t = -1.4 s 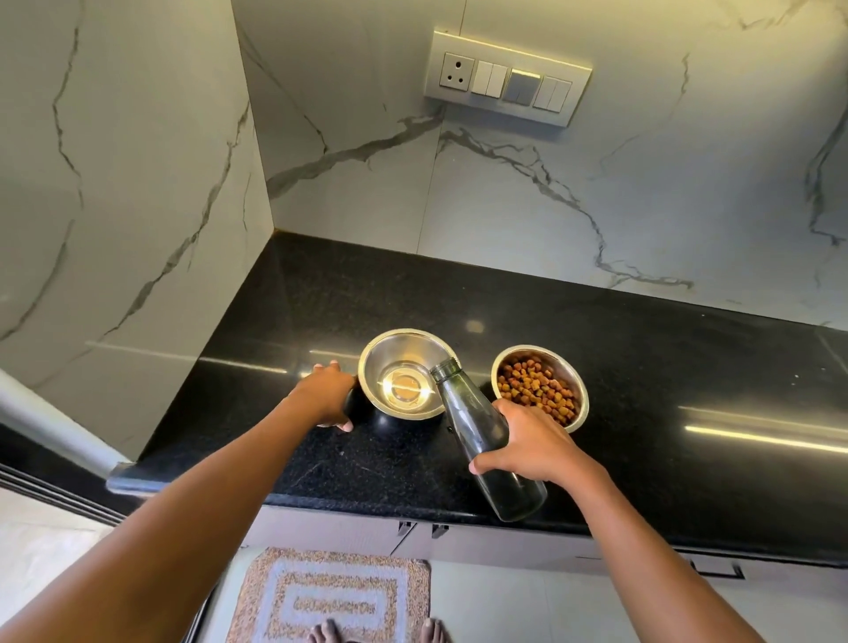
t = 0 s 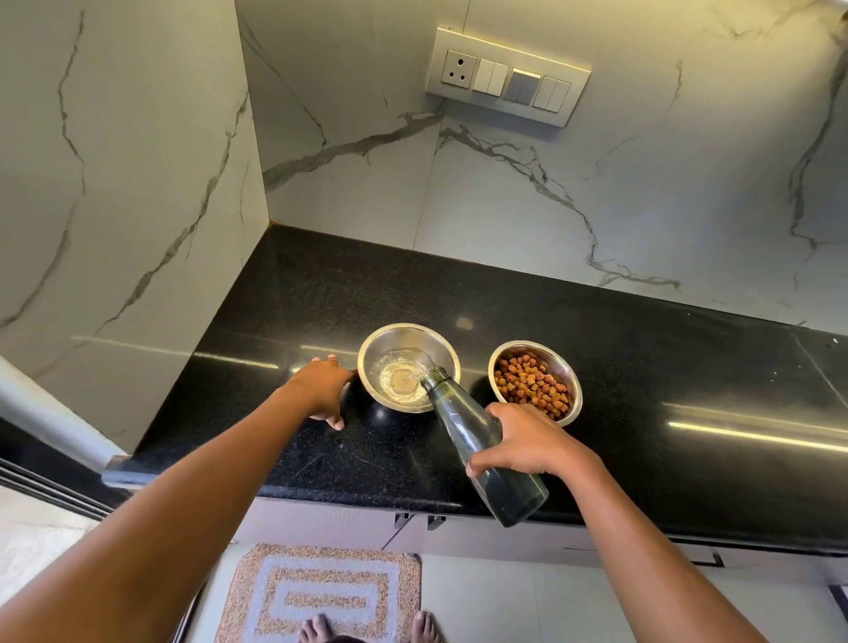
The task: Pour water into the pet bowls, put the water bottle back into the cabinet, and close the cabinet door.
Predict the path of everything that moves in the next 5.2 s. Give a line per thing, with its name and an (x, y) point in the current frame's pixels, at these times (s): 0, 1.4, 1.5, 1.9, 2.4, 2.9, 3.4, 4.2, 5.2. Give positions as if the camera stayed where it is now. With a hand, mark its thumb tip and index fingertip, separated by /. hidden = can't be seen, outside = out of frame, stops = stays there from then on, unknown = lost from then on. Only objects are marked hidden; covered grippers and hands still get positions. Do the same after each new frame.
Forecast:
translucent green water bottle: (485, 447) (489, 451) (489, 451) (484, 442) (493, 442) (476, 424) (476, 394) outside outside
left hand: (342, 430)/(357, 371) (339, 431)/(358, 369) (339, 431)/(358, 370) (339, 432)/(357, 370) (339, 431)/(358, 370) (338, 430)/(356, 369) (338, 372)/(339, 342) outside outside
right hand: (466, 472)/(482, 434) (471, 471)/(484, 440) (470, 471)/(483, 442) (465, 460)/(480, 433) (473, 456)/(489, 432) (458, 451)/(473, 410) (453, 424)/(478, 374) outside outside

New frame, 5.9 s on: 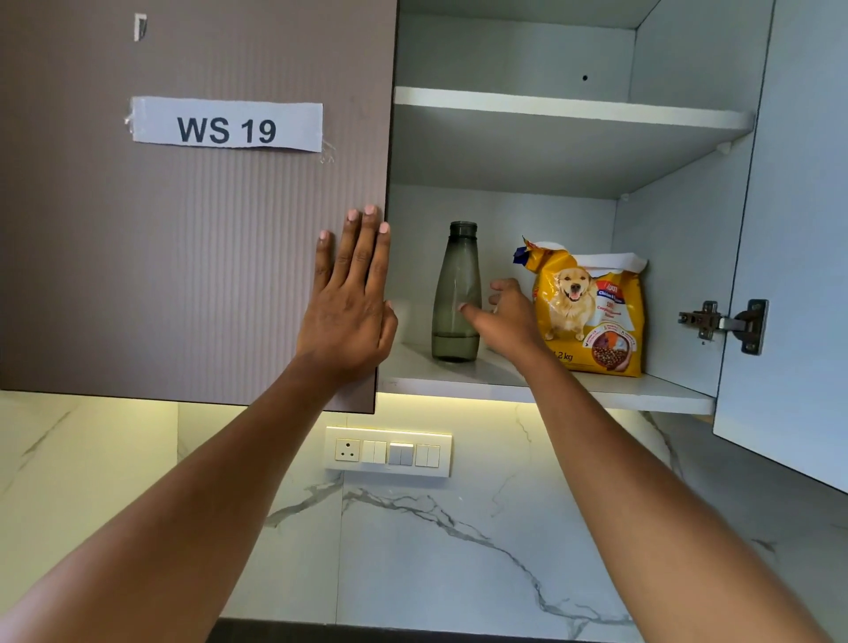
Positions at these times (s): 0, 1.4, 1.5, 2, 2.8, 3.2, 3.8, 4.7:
brown cabinet door with instruction sheet: (798, 239) (798, 239) (798, 239) (842, 96) (601, 156) (594, 194) (580, 233) (439, 418)
left hand: (389, 301)/(379, 226) outside/(413, 507) outside/(435, 497) outside/(592, 577) (259, 420)/(244, 318) (329, 384)/(318, 313) (302, 402)/(313, 334) outside

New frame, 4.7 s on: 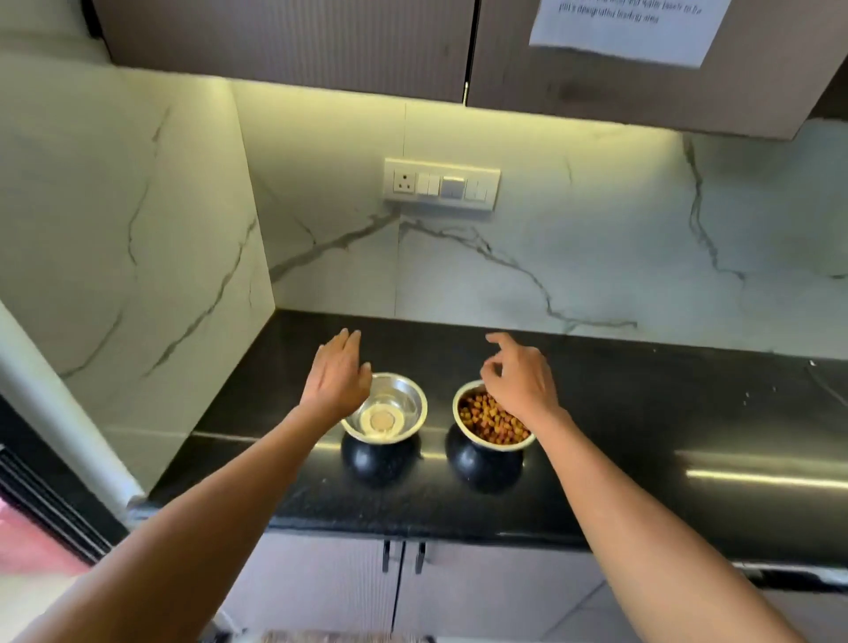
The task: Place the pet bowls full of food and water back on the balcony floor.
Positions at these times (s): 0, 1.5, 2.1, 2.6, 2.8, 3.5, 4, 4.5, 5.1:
steel water bowl: (384, 408) (383, 413) (378, 419) (339, 442) (307, 465) outside outside outside outside
steel bowl of kibble: (493, 415) (486, 414) (478, 409) (431, 406) (404, 415) (274, 503) (128, 615) outside outside
left hand: (366, 363)/(352, 330) (351, 428)/(358, 439) (342, 434)/(348, 448) (296, 462)/(309, 478) (261, 491)/(274, 510) outside outside outside unknown
right hand: (487, 365)/(490, 336) (526, 413)/(519, 427) (515, 405)/(509, 418) (471, 397)/(467, 411) (445, 400)/(442, 417) (322, 472)/(330, 500) (187, 567)/(194, 600) outside outside

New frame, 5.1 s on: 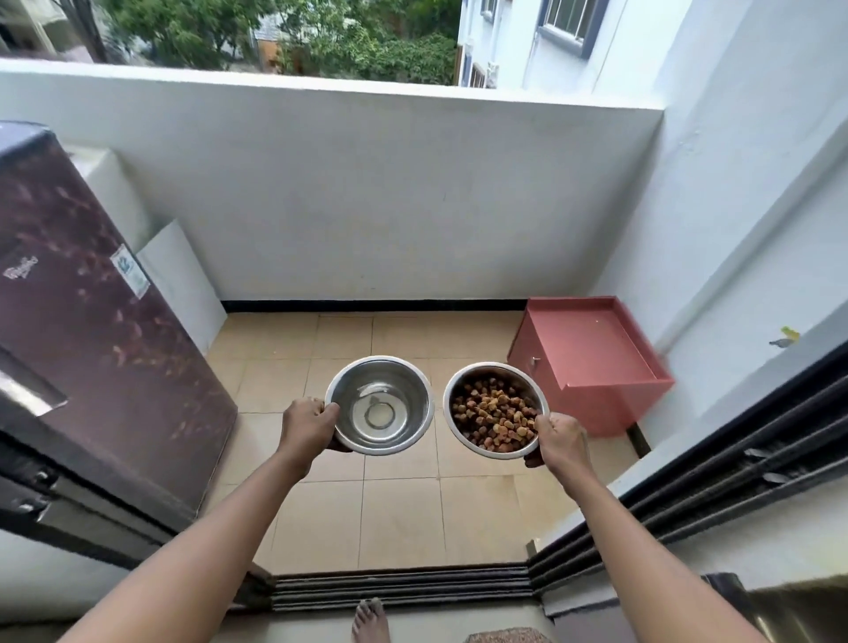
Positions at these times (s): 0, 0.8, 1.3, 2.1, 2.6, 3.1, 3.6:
steel water bowl: (379, 404) (360, 305) (387, 269) (407, 266) (410, 315) (411, 351) (406, 360)
steel bowl of kibble: (496, 410) (458, 322) (463, 288) (465, 283) (460, 331) (453, 359) (451, 363)
left hand: (332, 416)/(331, 435) (324, 310)/(323, 324) (356, 275)/(361, 280) (383, 267)/(387, 271) (392, 316)/(398, 316) (396, 354)/(401, 353) (392, 362)/(395, 364)
right hand: (541, 419)/(539, 445) (493, 330)/(487, 344) (491, 294)/(485, 302) (484, 288)/(481, 292) (476, 336)/(473, 338) (466, 363)/(464, 364) (464, 369)/(462, 370)

